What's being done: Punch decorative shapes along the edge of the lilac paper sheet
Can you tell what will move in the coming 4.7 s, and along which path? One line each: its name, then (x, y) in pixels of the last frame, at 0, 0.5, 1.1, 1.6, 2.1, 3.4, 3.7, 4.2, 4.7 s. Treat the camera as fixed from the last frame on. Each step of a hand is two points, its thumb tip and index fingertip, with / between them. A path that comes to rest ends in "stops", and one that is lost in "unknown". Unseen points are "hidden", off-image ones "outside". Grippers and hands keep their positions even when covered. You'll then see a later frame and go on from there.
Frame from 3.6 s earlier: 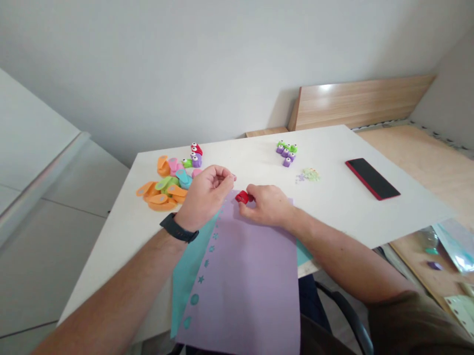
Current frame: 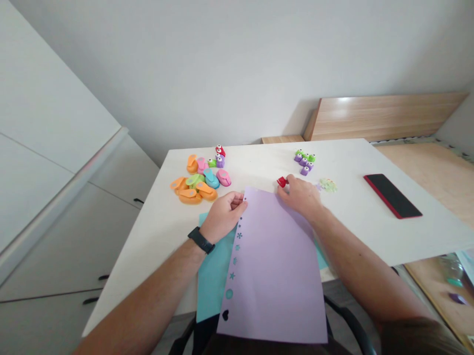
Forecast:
small red craft punch: (282, 181) (289, 178) (291, 174) (285, 177) stops
small purple craft punch: (220, 163) (220, 163) (220, 163) (220, 163) (220, 163) (238, 150) (262, 171) (267, 183) (265, 190)
right hand: (281, 186)/(288, 185) (289, 181)/(296, 181) (293, 175)/(301, 173) (288, 176)/(292, 177) (233, 167)/(239, 162) (235, 148)/(238, 147) (260, 173)/(262, 165) (264, 190)/(263, 178) (263, 196)/(260, 186)

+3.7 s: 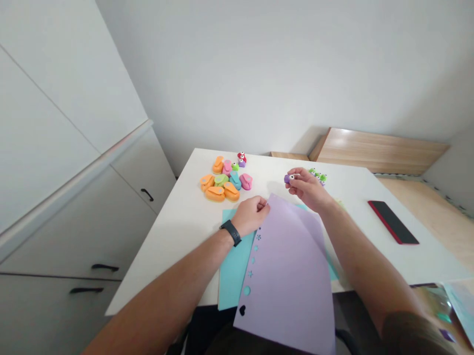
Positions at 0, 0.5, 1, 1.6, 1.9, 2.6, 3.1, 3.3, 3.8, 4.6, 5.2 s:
lilac paper sheet: (289, 270) (292, 262) stops
small purple craft punch: (288, 179) (290, 191) (288, 197) (288, 199) (287, 199) (288, 200) (286, 200) (285, 203) (285, 202) (292, 193) (301, 188)
right hand: (290, 181)/(290, 175) (290, 197)/(287, 186) (289, 202)/(284, 193) (287, 204)/(283, 196) (288, 204)/(283, 198) (287, 205)/(284, 200) (285, 204)/(282, 201) (284, 206)/(280, 202) (284, 206)/(281, 202) (295, 189)/(290, 189) (307, 178)/(299, 192)

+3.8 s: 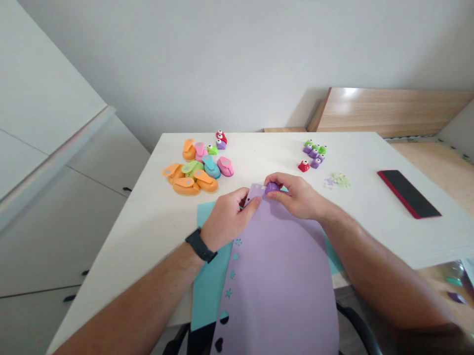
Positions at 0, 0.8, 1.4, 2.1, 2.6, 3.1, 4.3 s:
small purple craft punch: (272, 188) (280, 175) (292, 168) (303, 161) (351, 163) (347, 167) (309, 150)
left hand: (261, 199)/(255, 208) (259, 199)/(250, 209) stops
right hand: (269, 194)/(265, 189) (281, 171)/(276, 171) (297, 153)/(288, 173) (309, 145)/(298, 165) (349, 154)/(359, 163) (344, 158)/(352, 168) (310, 154)/(309, 151)

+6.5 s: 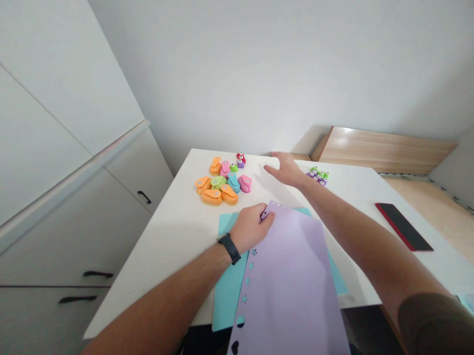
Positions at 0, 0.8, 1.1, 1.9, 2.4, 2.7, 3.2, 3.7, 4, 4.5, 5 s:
small purple craft punch: (241, 164) (245, 164) (265, 169) (291, 199) (290, 198) (290, 198) (291, 198) (290, 202) (291, 203) (288, 207) (286, 208)
right hand: (266, 167)/(270, 156) (243, 169)/(245, 164) (264, 173)/(269, 167) (297, 203)/(296, 196) (295, 204)/(294, 196) (295, 206)/(294, 197) (296, 205)/(296, 197) (295, 208)/(294, 201) (296, 210)/(294, 200) (294, 214)/(289, 203) (289, 213)/(284, 205)

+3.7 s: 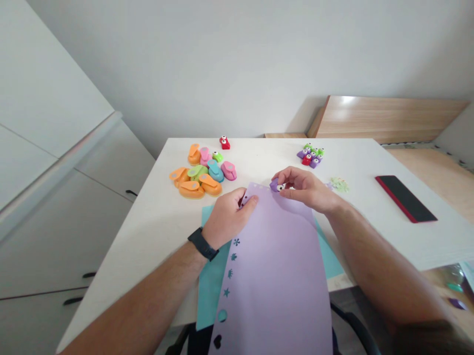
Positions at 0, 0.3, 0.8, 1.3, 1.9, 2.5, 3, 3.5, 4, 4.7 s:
right hand: (280, 194)/(280, 185) (281, 196)/(279, 184) (279, 200)/(274, 188) (275, 199)/(269, 191) (272, 202)/(268, 187) (272, 203)/(268, 189) (273, 203)/(270, 193) (273, 202)/(271, 194) (273, 202)/(272, 194) (277, 192)/(273, 185)

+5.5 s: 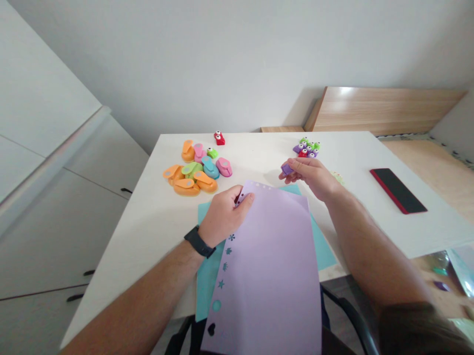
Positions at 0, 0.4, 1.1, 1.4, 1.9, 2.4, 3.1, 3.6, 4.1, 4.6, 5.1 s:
small purple craft punch: (287, 170) (320, 169) (317, 171) (317, 171) (315, 169) (315, 169) (315, 170) (315, 172) (321, 161) (311, 161) (300, 162)
right hand: (288, 160)/(284, 173) (315, 160)/(320, 173) (312, 163)/(317, 175) (312, 162)/(317, 175) (310, 162)/(316, 172) (310, 162)/(316, 172) (310, 163)/(316, 174) (310, 165)/(317, 175) (312, 161)/(317, 166) (308, 167)/(306, 160) (300, 164)/(302, 157)

